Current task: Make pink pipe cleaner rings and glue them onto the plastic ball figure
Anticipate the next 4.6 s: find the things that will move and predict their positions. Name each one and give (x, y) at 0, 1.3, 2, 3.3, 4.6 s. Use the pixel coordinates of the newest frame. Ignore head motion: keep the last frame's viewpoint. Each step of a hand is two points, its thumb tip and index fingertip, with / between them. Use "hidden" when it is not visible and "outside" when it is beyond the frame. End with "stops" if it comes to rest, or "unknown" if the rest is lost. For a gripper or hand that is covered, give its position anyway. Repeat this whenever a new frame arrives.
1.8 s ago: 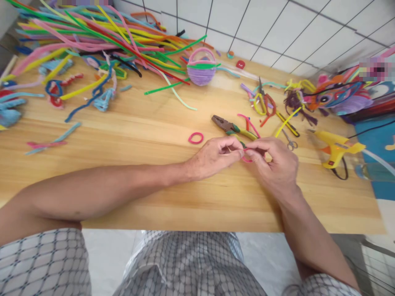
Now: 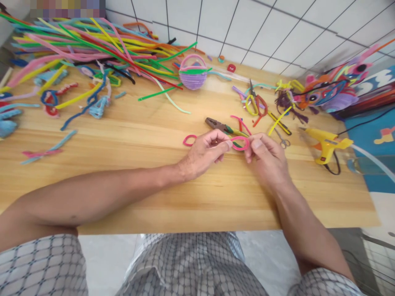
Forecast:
left hand: (236, 144)/(227, 147) (240, 146)/(229, 149) (238, 146)/(228, 148) (241, 148)/(230, 149) (241, 151)/(231, 156)
right hand: (253, 140)/(245, 146) (244, 145)/(243, 138) (249, 146)/(248, 133) (249, 145)/(247, 142) (238, 148)/(236, 149)

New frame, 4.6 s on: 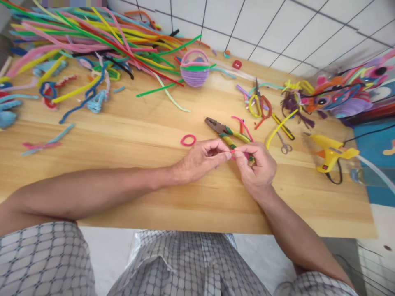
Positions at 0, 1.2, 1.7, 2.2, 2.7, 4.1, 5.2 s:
pink pipe cleaner ring: (233, 154) (240, 153) (251, 166) (251, 176) (222, 173) (219, 155) (219, 155)
left hand: (237, 156)/(227, 159) (237, 154)/(226, 156) (249, 167)/(234, 165) (252, 180)/(228, 172) (222, 178)/(204, 173) (214, 158)/(207, 157) (212, 156)/(207, 157)
right hand: (236, 151)/(234, 152) (268, 131)/(258, 141) (300, 130)/(277, 133) (271, 137)/(271, 128) (282, 144)/(290, 129) (264, 151)/(277, 142) (268, 152)/(281, 144)

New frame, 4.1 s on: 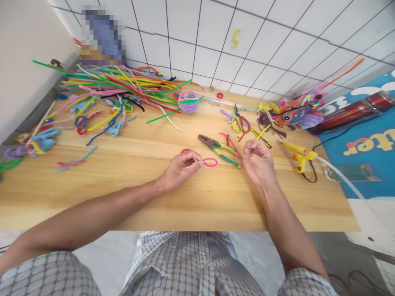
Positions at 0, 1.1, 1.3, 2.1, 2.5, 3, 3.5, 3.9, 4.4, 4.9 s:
pink pipe cleaner ring: (210, 162) (210, 162) (211, 163) (211, 163) (209, 161) (206, 164) (204, 176) stops
left hand: (206, 164)/(201, 165) (204, 163)/(201, 165) (204, 163)/(202, 165) (204, 164)/(202, 165) (202, 162)/(201, 164) (199, 163)/(199, 161) (201, 161)/(202, 164) (211, 176)/(209, 173) (207, 171)/(205, 174) (209, 167)/(205, 169)
right hand: (243, 157)/(252, 149) (246, 157)/(255, 151) (244, 159)/(255, 151) (245, 160)/(256, 153) (241, 157)/(248, 149) (233, 157)/(242, 153) (228, 162)/(236, 156) (213, 172)/(217, 166) (212, 172)/(214, 165) (212, 176)/(207, 164)

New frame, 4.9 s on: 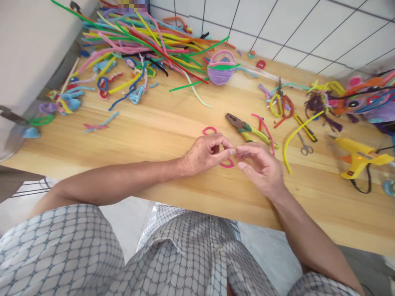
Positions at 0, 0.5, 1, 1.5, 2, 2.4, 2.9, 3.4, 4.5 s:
left hand: (237, 152)/(230, 154) (231, 153)/(228, 155) (226, 145)/(220, 148) (232, 147)/(232, 148) (219, 154)/(214, 157) (148, 217)/(132, 229) (139, 222)/(141, 231) (274, 272)/(295, 242) (224, 169)/(225, 163)
right hand: (237, 163)/(235, 149) (234, 163)/(230, 150) (251, 160)/(246, 145) (241, 166)/(235, 145) (229, 177)/(221, 158) (264, 162)/(242, 148) (265, 164)/(271, 141) (193, 186)/(184, 182) (287, 181)/(286, 167)

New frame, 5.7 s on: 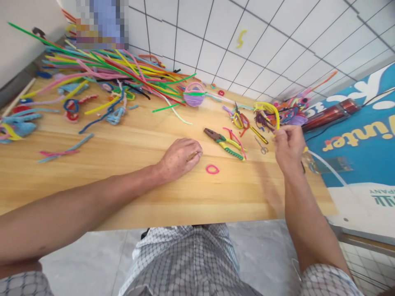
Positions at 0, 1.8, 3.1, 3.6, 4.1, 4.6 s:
pink pipe cleaner ring: (212, 169) (212, 169) (212, 169) (212, 168) (215, 167) (211, 153)
yellow pipe cleaner: (274, 109) (251, 122) stops
short pink pipe cleaner piece: (238, 140) (266, 100) (264, 117) stops
left hand: (199, 152)/(200, 156) (199, 152)/(200, 156) (188, 144)/(191, 143) (203, 166)/(204, 164) (207, 169)/(209, 166) (214, 156)/(205, 160)
right hand: (277, 130)/(278, 131) (263, 112)/(266, 114) (220, 152)/(218, 153) (212, 165)/(213, 167) (211, 162)/(214, 162) (216, 153)/(214, 158)

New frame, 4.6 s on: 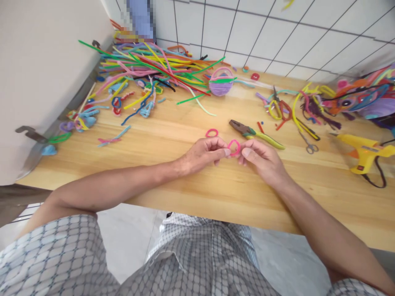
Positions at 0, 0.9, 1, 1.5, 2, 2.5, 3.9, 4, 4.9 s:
pink pipe cleaner ring: (234, 148) (233, 148) (233, 149) (234, 154) (233, 150) (230, 150) (230, 147) (230, 147) (220, 154)
left hand: (237, 152)/(227, 155) (231, 145)/(223, 148) (231, 145)/(223, 148) (231, 152)/(225, 156) (229, 146)/(223, 151) (229, 145)/(220, 151) (225, 144)/(220, 154) (225, 146)/(220, 156) (211, 139)/(212, 134)
right hand: (240, 149)/(238, 154) (235, 150)/(240, 156) (237, 151)/(240, 157) (244, 145)/(243, 148) (236, 151)/(237, 157) (233, 154)/(235, 160) (240, 145)/(240, 155) (236, 147)/(238, 156) (233, 153)/(234, 153)

